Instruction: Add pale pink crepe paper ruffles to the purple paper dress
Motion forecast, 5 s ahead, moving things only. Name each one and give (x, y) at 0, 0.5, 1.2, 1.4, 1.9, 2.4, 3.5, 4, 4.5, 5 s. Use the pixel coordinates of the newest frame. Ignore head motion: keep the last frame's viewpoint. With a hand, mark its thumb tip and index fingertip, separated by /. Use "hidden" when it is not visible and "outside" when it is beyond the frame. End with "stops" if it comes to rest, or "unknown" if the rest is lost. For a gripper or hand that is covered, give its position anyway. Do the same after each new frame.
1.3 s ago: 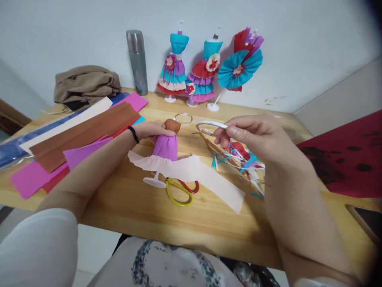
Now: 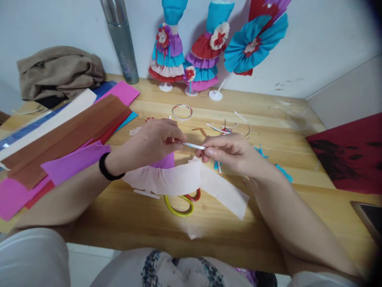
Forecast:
white double-sided tape roll: (194, 146) (192, 146) (192, 150) (191, 150) (192, 151) (196, 149) (191, 146) (179, 146) (175, 151) (175, 151)
pale pink crepe paper strip: (186, 178) (186, 178) (186, 178) (186, 178) (186, 178) (186, 178) (169, 181) stops
left hand: (181, 144)/(184, 146) (180, 142)/(184, 143) (183, 150)/(183, 156) (179, 147)/(186, 154) (182, 154)/(180, 159) (180, 147)/(175, 154) (187, 148)/(181, 153) (171, 151)/(166, 161) (170, 154)/(167, 162) (166, 155)/(160, 164)
right hand: (202, 152)/(203, 162) (201, 151)/(201, 162) (201, 155)/(198, 162) (204, 155)/(198, 161) (200, 156)/(196, 162) (224, 154)/(185, 136) (178, 177)/(182, 185) (183, 173)/(184, 182) (181, 171)/(182, 179) (176, 174)/(178, 184)

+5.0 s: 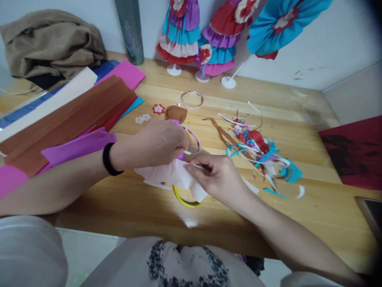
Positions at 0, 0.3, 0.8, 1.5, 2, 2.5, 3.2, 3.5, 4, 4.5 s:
white double-sided tape roll: (188, 140) (189, 142) (187, 142) (190, 136) (185, 139) (184, 136) (185, 137) (184, 139) (182, 139) (178, 140)
pale pink crepe paper strip: (178, 174) (178, 172) (176, 171) (175, 170) (172, 170) (172, 170) (173, 169) (172, 169) (171, 170) (169, 170)
left hand: (178, 145)/(170, 154) (179, 149)/(169, 159) (177, 149)/(167, 159) (178, 144)/(174, 155) (174, 146)/(166, 156) (178, 142)/(171, 154) (174, 145)/(173, 156) (174, 146)/(168, 156) (171, 146)/(162, 156) (170, 144)/(168, 153)
right hand: (188, 166)/(189, 176) (189, 162)/(187, 170) (187, 162)/(188, 172) (189, 164)/(185, 169) (184, 161)/(184, 168) (182, 163)/(183, 167) (186, 159)/(187, 167) (184, 159)/(187, 169) (184, 158)/(188, 169) (177, 166)/(181, 167)

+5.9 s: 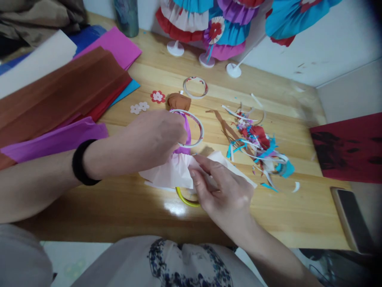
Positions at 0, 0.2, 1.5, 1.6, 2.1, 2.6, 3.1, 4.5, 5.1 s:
white double-sided tape roll: (187, 128) (186, 127) (190, 123) (190, 123) (185, 121) (184, 117) (184, 119) (187, 122) (188, 126)
pale pink crepe paper strip: (180, 171) (180, 170) (175, 172) (174, 172) (175, 171) (175, 172) (174, 172) (173, 172) (171, 175)
left hand: (173, 135)/(168, 146) (173, 135)/(166, 147) (178, 134)/(171, 144) (179, 134)/(171, 143) (181, 133)/(168, 144) (178, 128)/(173, 141) (181, 128)/(175, 142) (180, 132)/(175, 143) (179, 139)/(171, 149)
right hand: (195, 169)/(190, 160) (195, 170)/(190, 158) (191, 166)/(191, 174) (190, 166)/(188, 172) (191, 163)/(187, 162) (190, 164)/(191, 142) (186, 164)/(187, 138) (187, 166)/(194, 135) (183, 169)/(194, 135)

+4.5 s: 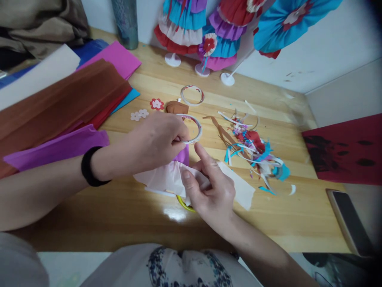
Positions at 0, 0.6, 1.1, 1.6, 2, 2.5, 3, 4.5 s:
white double-sided tape roll: (186, 128) (187, 132) (188, 133) (191, 130) (192, 134) (191, 132) (192, 132) (187, 130)
pale pink crepe paper strip: (173, 177) (171, 180) (173, 176) (178, 170) (180, 173) (178, 171) (178, 171) (175, 173)
left hand: (179, 138)/(174, 149) (179, 145)/(171, 155) (175, 142)/(164, 146) (178, 138)/(168, 152) (177, 142)/(168, 155) (181, 145)/(172, 156) (184, 144)/(178, 154) (179, 140)/(163, 151)
right hand: (186, 171)/(193, 141) (183, 174)/(192, 141) (186, 168)/(185, 158) (197, 156)/(194, 164) (194, 155)/(195, 163) (191, 152)/(194, 160) (190, 149)/(195, 159) (190, 160)/(187, 163)

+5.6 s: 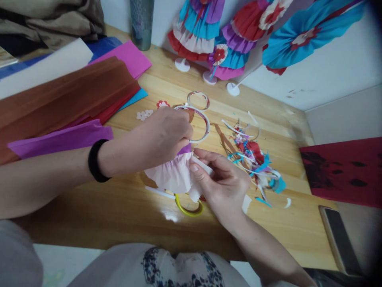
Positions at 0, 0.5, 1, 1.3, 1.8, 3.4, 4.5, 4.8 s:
pale pink crepe paper strip: (178, 172) (179, 172) (179, 174) (178, 175) (177, 176) (181, 180) stops
left hand: (185, 138)/(172, 146) (183, 133)/(169, 144) (180, 137)/(170, 147) (180, 142)/(172, 153) (181, 141)/(171, 151) (187, 134)/(184, 145) (182, 144)/(173, 149) (187, 145)/(173, 150)
right hand: (190, 163)/(191, 153) (190, 162)/(189, 156) (193, 164)/(189, 166) (191, 166)/(187, 167) (188, 168)/(184, 169) (195, 165)/(196, 142) (193, 165)/(193, 145) (192, 166)/(192, 145)

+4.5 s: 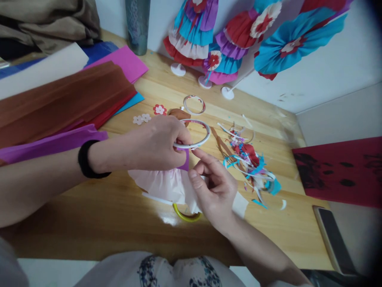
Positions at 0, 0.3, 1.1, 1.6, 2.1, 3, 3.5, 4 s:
white double-sided tape roll: (193, 133) (193, 133) (193, 134) (194, 132) (191, 137) (189, 142) (187, 144) (190, 147)
left hand: (179, 149)/(170, 154) (183, 150)/(170, 155) (178, 144)/(171, 155) (176, 141)/(167, 151) (175, 143)/(165, 151) (175, 150)/(167, 158) (177, 151)/(171, 161) (181, 154)/(169, 165)
right hand: (190, 170)/(189, 150) (189, 171)/(188, 150) (188, 171)/(186, 152) (188, 171)/(186, 153) (184, 176)/(188, 186) (181, 175)/(179, 180) (185, 175)/(190, 186) (193, 177)/(191, 183)

